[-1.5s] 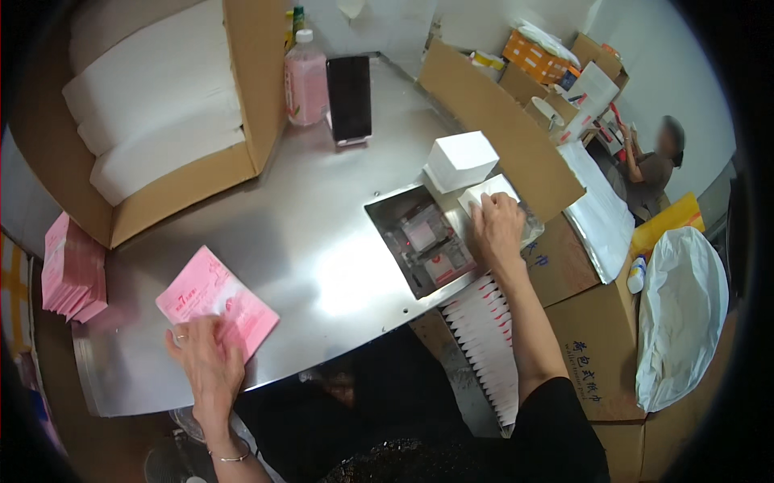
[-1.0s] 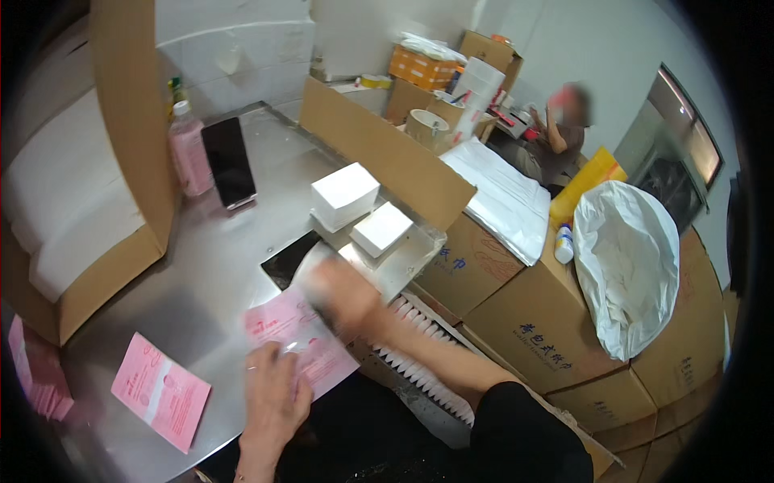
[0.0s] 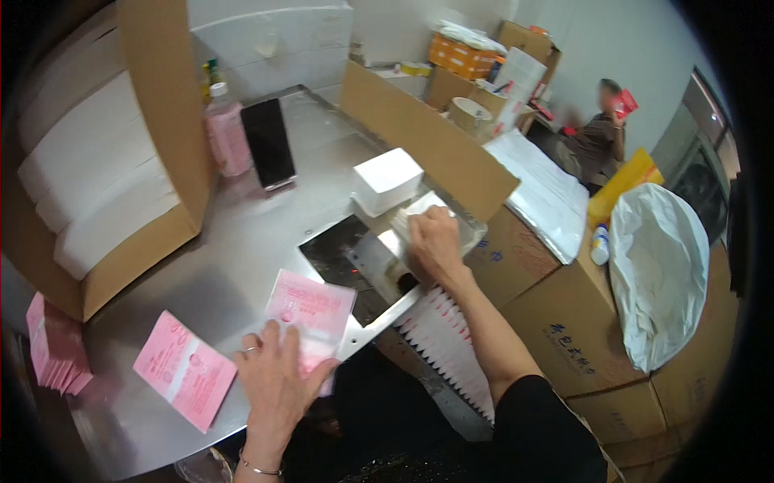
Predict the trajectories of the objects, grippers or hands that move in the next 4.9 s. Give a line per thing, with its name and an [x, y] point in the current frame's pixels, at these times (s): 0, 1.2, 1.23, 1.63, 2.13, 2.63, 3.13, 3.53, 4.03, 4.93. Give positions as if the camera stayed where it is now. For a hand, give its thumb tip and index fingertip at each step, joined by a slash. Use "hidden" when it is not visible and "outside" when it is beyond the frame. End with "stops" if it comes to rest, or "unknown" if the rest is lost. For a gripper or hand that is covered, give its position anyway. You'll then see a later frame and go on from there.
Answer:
pink tissue wrapper: [305, 332] [314, 284] [327, 278] [372, 273] hidden hidden hidden hidden hidden hidden
pink tissue wrapper: [185, 369] [185, 369] [185, 369] [180, 364] [288, 336] [291, 319] [304, 323] [306, 322] [304, 333] [378, 268]
short white tissue stack: [424, 214] [424, 214] [424, 214] [424, 214] [424, 214] [424, 214] [424, 214] [424, 214] [424, 214] [396, 240]
left hand: [324, 361]/[289, 331] [295, 376]/[288, 338] [286, 380]/[283, 347] [196, 398]/[185, 381] [295, 376]/[302, 345] [323, 357]/[292, 315] [328, 348]/[297, 316] [324, 350]/[295, 331] [307, 369]/[289, 325] [180, 393]/[173, 377]
right hand: [411, 223]/[413, 228] [317, 283]/[310, 269] [326, 277]/[320, 265] [410, 230]/[414, 232] [425, 230]/[420, 215] [309, 338]/[298, 326] [407, 231]/[413, 236] [413, 234]/[412, 225] [320, 367]/[302, 351] [399, 251]/[395, 239]

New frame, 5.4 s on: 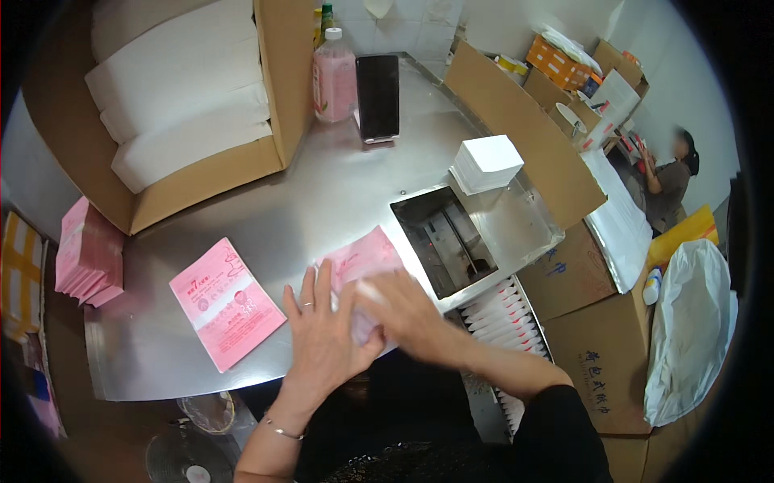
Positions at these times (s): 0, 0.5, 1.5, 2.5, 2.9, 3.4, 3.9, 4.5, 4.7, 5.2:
pink tissue wrapper: [362, 280] [359, 287] [360, 281] [428, 259] [457, 248] hidden hidden hidden hidden hidden
pink tissue wrapper: [226, 303] [226, 303] [226, 303] [226, 303] [222, 297] [375, 295] [354, 286] [357, 276] [357, 276] [374, 285]
tall white tissue stack: [487, 163] [477, 163] [503, 196] stops
left hand: [376, 334]/[354, 285] [367, 315]/[354, 284] [379, 315]/[350, 290] [305, 343]/[308, 322] [219, 327]/[219, 311] [366, 325]/[369, 302] [369, 315]/[349, 276] [369, 304]/[347, 285] [369, 302]/[350, 287] [369, 328]/[366, 275]
right hand: [372, 319]/[356, 296] [464, 175]/[476, 147] [497, 199]/[497, 195] [443, 242]/[448, 242] [494, 195]/[498, 195] [490, 214]/[486, 188] [384, 292]/[378, 275] [499, 202]/[499, 196] [500, 203]/[500, 194] [378, 318]/[364, 295]

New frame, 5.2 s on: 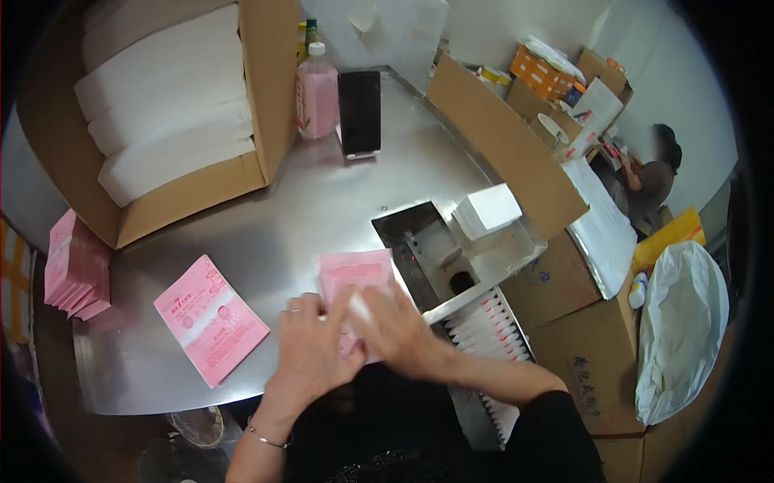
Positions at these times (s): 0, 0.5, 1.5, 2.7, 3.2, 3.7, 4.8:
pink tissue wrapper: [359, 299] [424, 254] hidden hidden hidden hidden hidden
pink tissue wrapper: [210, 319] [210, 319] [354, 305] [366, 302] [376, 264] [427, 263] hidden
pink tissue wrapper: hidden hidden [208, 325] [208, 325] [208, 325] [208, 325] [348, 281]
left hand: [356, 342]/[351, 289] [248, 360]/[247, 351] [346, 334]/[351, 318] [365, 336]/[350, 308] [362, 350]/[356, 294] outside [366, 336]/[347, 288]
right hand: [364, 331]/[350, 309] [444, 247]/[444, 240] [486, 216]/[484, 200] [478, 222]/[475, 205] [369, 266]/[369, 254] [437, 250]/[433, 237] [352, 313]/[342, 292]

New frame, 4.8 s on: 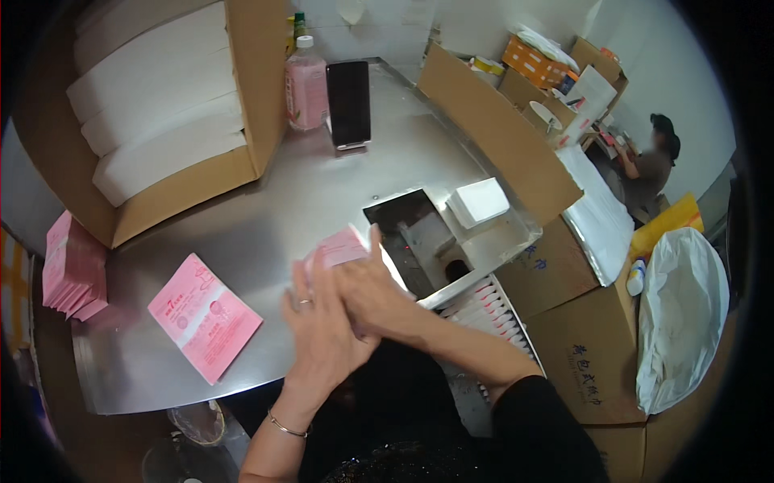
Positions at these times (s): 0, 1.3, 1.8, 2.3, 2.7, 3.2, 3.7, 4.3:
pink tissue wrapper: [342, 272] [348, 289] [408, 261] [438, 253] hidden hidden hidden hidden
pink tissue wrapper: [204, 318] [204, 318] [204, 318] [199, 309] [363, 303] [348, 294] [361, 286] [343, 275]
left hand: [362, 327]/[341, 279] [343, 337]/[336, 285] [284, 363]/[287, 350] [220, 344]/[217, 331] [361, 339]/[356, 303] [358, 327]/[341, 286] [370, 320]/[338, 294] [358, 330]/[347, 273]
right hand: [347, 304]/[337, 283] [360, 332]/[348, 310] [419, 247]/[422, 246] [470, 208]/[472, 207] [404, 293]/[394, 278] [436, 239]/[439, 229] [471, 218]/[471, 208] [353, 285]/[345, 267]

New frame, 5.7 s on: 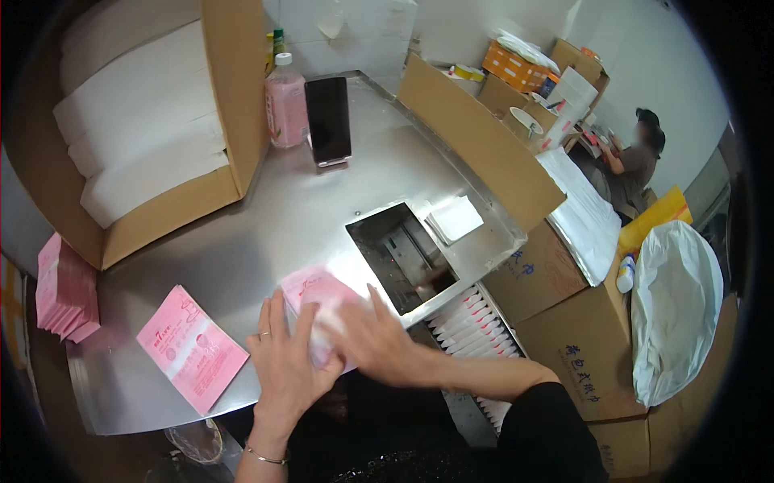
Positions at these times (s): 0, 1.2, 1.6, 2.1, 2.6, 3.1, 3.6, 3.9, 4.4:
pink tissue wrapper: [324, 314] [313, 310] [314, 308] [316, 306] [307, 289] [408, 262] [422, 268] hidden hidden
thin pile of pink wrappers: [192, 348] [192, 348] [192, 348] [192, 348] [192, 348] [192, 348] [172, 351] stops
tall white tissue stack: [455, 220] [455, 220] [455, 220] [455, 220] [455, 220] [455, 220] [467, 219] [470, 226] [470, 226]
left hand: [335, 356]/[306, 308] [339, 340]/[300, 311] [333, 339]/[299, 309] [321, 336]/[300, 314] [335, 342]/[318, 293] [274, 378]/[267, 359] [221, 360]/[192, 332] [236, 359]/[196, 331] [149, 255]/[111, 228]
right hand: [341, 342]/[332, 328] [447, 232]/[448, 213] [451, 229]/[451, 207] [463, 227]/[459, 202] [310, 297]/[306, 285] [414, 242]/[421, 217] [455, 231]/[460, 228] [427, 232]/[438, 205] [197, 184]/[218, 153]

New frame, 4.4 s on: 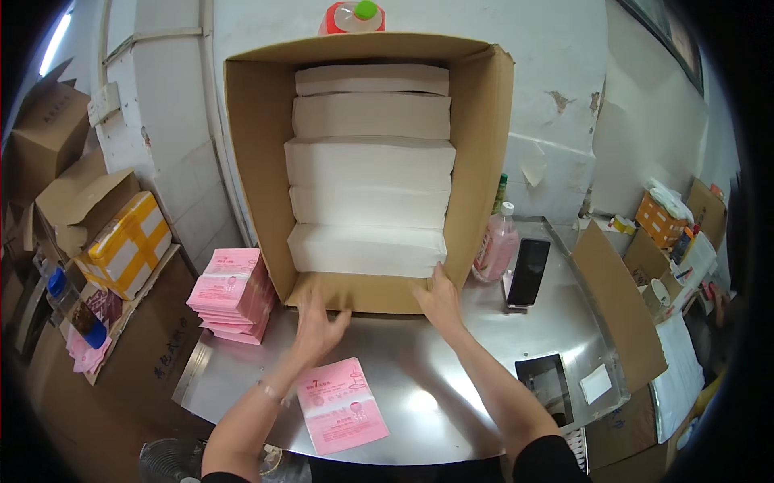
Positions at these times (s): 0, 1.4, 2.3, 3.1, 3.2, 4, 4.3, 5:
tall white tissue stack: [595, 384] [595, 384] [595, 384] [595, 384] [595, 384] [595, 384] [599, 379] [615, 338]
long row of white tissues: [366, 251] [367, 274] [467, 339] [444, 340] [443, 341] [421, 350] [432, 356] [516, 322]
white tissue stack: hidden hidden hidden [519, 331] [527, 327] [579, 326] [579, 326] [577, 333]
white tissue stack: hidden hidden hidden hidden hidden [533, 309] [534, 316] [544, 327]
left hand: [343, 317]/[316, 278] [315, 285]/[287, 247] [404, 346]/[387, 305] [416, 349]/[391, 312] [413, 348]/[388, 314] [432, 360]/[402, 319] [431, 371]/[410, 324] [516, 319]/[510, 320]
right hand: [413, 285]/[434, 265] [414, 291]/[444, 264] [509, 361]/[525, 337] [510, 353]/[526, 332] [522, 350]/[538, 330] [519, 345]/[523, 323] [563, 396]/[588, 377] [604, 351]/[597, 350]

